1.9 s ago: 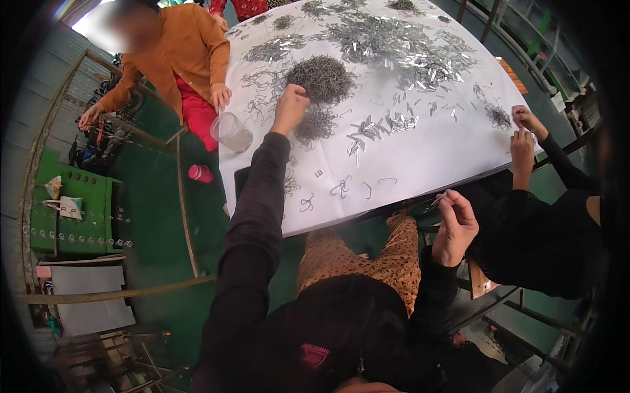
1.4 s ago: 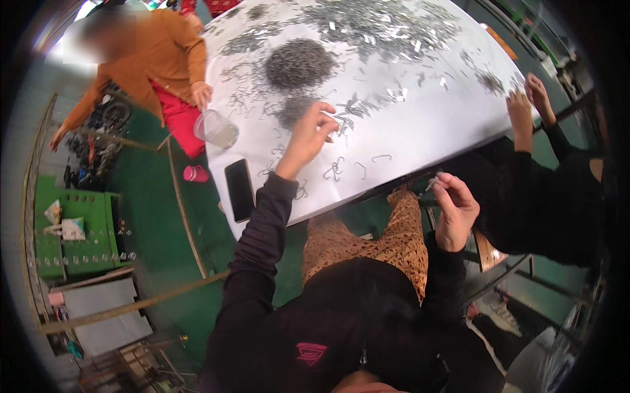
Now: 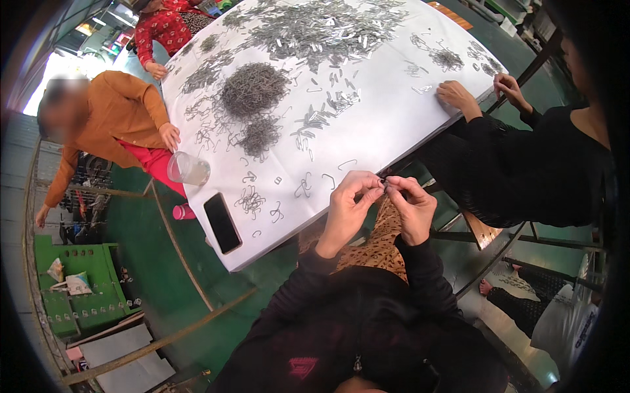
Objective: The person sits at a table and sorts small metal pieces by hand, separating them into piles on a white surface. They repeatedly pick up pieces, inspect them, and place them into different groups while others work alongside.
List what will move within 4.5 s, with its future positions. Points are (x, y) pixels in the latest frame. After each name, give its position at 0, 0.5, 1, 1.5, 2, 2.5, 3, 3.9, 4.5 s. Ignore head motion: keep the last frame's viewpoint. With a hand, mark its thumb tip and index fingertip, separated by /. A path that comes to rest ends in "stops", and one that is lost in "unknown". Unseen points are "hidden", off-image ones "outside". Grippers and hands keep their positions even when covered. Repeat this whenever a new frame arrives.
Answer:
chain of linked metal hooks and clips: (384, 184) (371, 183) (338, 211) (348, 195) (359, 179) (378, 182) (385, 186) (402, 184) (387, 181)
left hand: (380, 188)/(380, 183) (358, 189)/(360, 186) (337, 214)/(334, 212) (346, 196)/(344, 193) (354, 191)/(351, 187) (242, 158)/(240, 155) (236, 177)/(235, 177) (232, 140)/(234, 141) (386, 173)/(384, 168)
right hand: (388, 189)/(389, 179) (375, 186)/(374, 172) (315, 157)/(317, 157) (350, 175)/(346, 167) (365, 175)/(365, 160) (384, 183)/(382, 174) (394, 187)/(393, 176) (407, 186)/(409, 174) (393, 184)/(394, 173)

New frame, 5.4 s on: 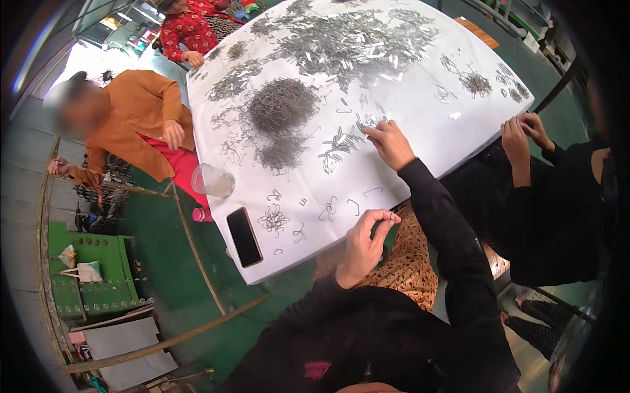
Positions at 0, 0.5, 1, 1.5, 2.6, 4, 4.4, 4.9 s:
chain of linked metal hooks and clips: (397, 218) (385, 223) (405, 211) (408, 214) (413, 219) (399, 236) (388, 236) (390, 232)
left hand: (390, 220)/(391, 217) (381, 227)/(379, 222) (400, 222)/(396, 215) (369, 186)/(365, 173) (409, 225)/(406, 219) (390, 236)/(391, 234) (384, 235)/(387, 234) (386, 231)/(387, 229)
right hand: (373, 140)/(366, 132) (379, 170)/(376, 157) (413, 211)/(412, 201) (415, 215)/(416, 208) (416, 222)/(417, 212) (405, 155)/(405, 155) (383, 110)/(383, 110) (397, 151)/(395, 143)

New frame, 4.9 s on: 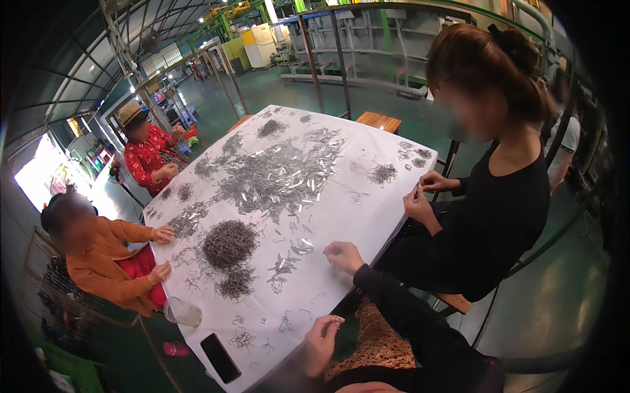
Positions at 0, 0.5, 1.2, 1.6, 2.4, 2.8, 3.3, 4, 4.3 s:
chain of linked metal hooks and clips: (341, 321) (338, 304) (349, 308) (350, 307) (345, 309) (346, 312) (340, 326) (345, 327) (337, 323)
left hand: (336, 322)/(337, 320) (337, 308)/(335, 306) (281, 298)/(275, 294) (245, 300)/(245, 299) (345, 316)/(343, 314) (341, 314)/(341, 312) (333, 324)/(335, 322) (336, 328)/(336, 325) (326, 319)/(327, 317)
right hand: (329, 258)/(326, 253) (343, 297)/(340, 285) (357, 300)/(355, 295) (358, 299)/(356, 294) (352, 312)/(349, 305) (352, 310)/(348, 303) (295, 253)/(296, 253) (304, 243)/(302, 242) (327, 287)/(319, 280)

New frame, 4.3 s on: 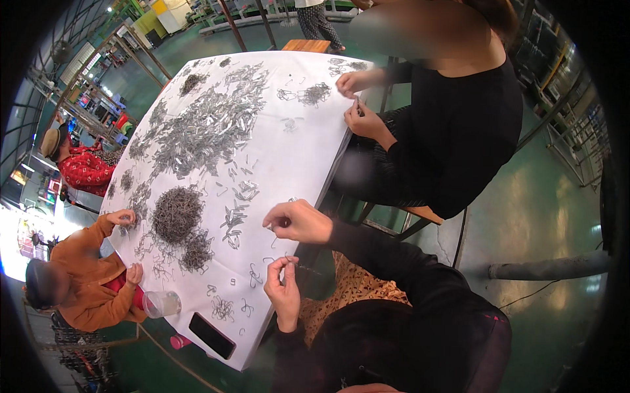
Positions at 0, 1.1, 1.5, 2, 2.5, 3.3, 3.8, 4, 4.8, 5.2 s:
chain of linked metal hooks and clips: (302, 265) (298, 251) (295, 247) (302, 247) (297, 247) (309, 249) (301, 252) (300, 253) (297, 241) (305, 248)
left hand: (289, 264)/(290, 261) (206, 271)/(205, 269) (210, 267)/(206, 264) (223, 262)/(223, 258) (295, 253)/(291, 248) (306, 255)/(305, 252) (301, 260)/(300, 256) (298, 260)/(296, 257) (289, 252)/(281, 249) (204, 263)/(202, 265)
right hand: (279, 229)/(269, 224) (303, 248)/(299, 243) (300, 244)/(292, 229) (307, 244)/(301, 232) (306, 247)/(301, 240) (258, 194)/(254, 193) (270, 198)/(264, 198) (265, 204)/(260, 203) (301, 238)/(294, 230) (309, 238)/(305, 232)

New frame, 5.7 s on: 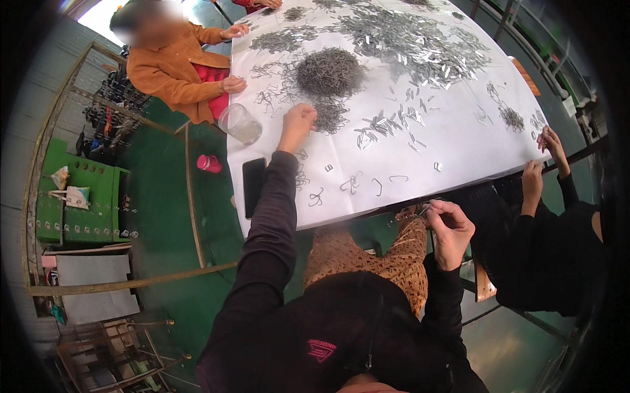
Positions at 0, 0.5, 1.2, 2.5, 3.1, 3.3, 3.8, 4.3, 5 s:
chain of linked metal hooks and clips: (417, 212) (417, 216) (415, 212) (415, 200) (411, 203) (412, 200) (421, 198) (409, 206) (421, 206)
left hand: (314, 113)/(315, 113) (310, 139)/(308, 137) (409, 209)/(411, 206) (406, 203)/(408, 201) (402, 201)/(403, 199) (406, 197)/(406, 194) (411, 204)/(411, 195) (335, 125)/(332, 126) (297, 97)/(295, 96)
right hand: (430, 211)/(433, 203) (429, 215)/(431, 208) (422, 214)/(423, 203) (417, 207)/(421, 195) (412, 146)/(410, 139) (421, 181)/(417, 165) (428, 195)/(431, 183) (425, 203)/(426, 194) (434, 199)/(436, 189)

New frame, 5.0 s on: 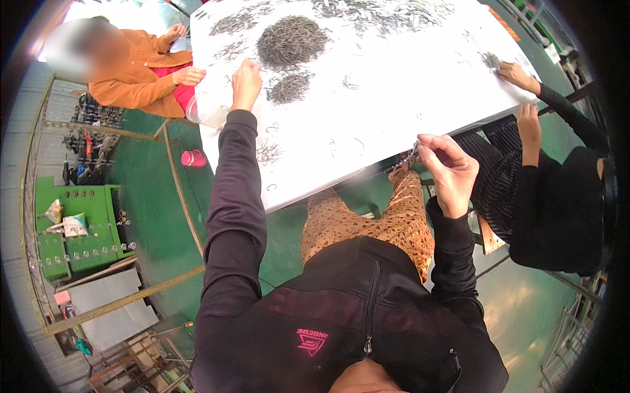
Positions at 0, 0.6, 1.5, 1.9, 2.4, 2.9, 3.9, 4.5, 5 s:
chain of linked metal hooks and clips: (408, 158) (399, 163) (385, 164) (394, 152) (400, 141) (409, 151) (413, 150) (412, 152) (401, 153)
left hand: (260, 71)/(258, 71) (400, 155)/(399, 150) (381, 156)/(380, 153) (389, 150)/(389, 148) (391, 144)/(388, 133) (353, 57)/(352, 58) (420, 138)/(419, 135) (401, 152)/(404, 150) (396, 150)/(396, 147)
right hand: (421, 149)/(420, 137) (408, 159)/(408, 149) (398, 99)/(397, 98) (400, 131)/(396, 124) (407, 143)/(406, 135) (414, 153)/(412, 142) (428, 145)/(427, 132) (391, 87)/(391, 87) (399, 104)/(396, 98)

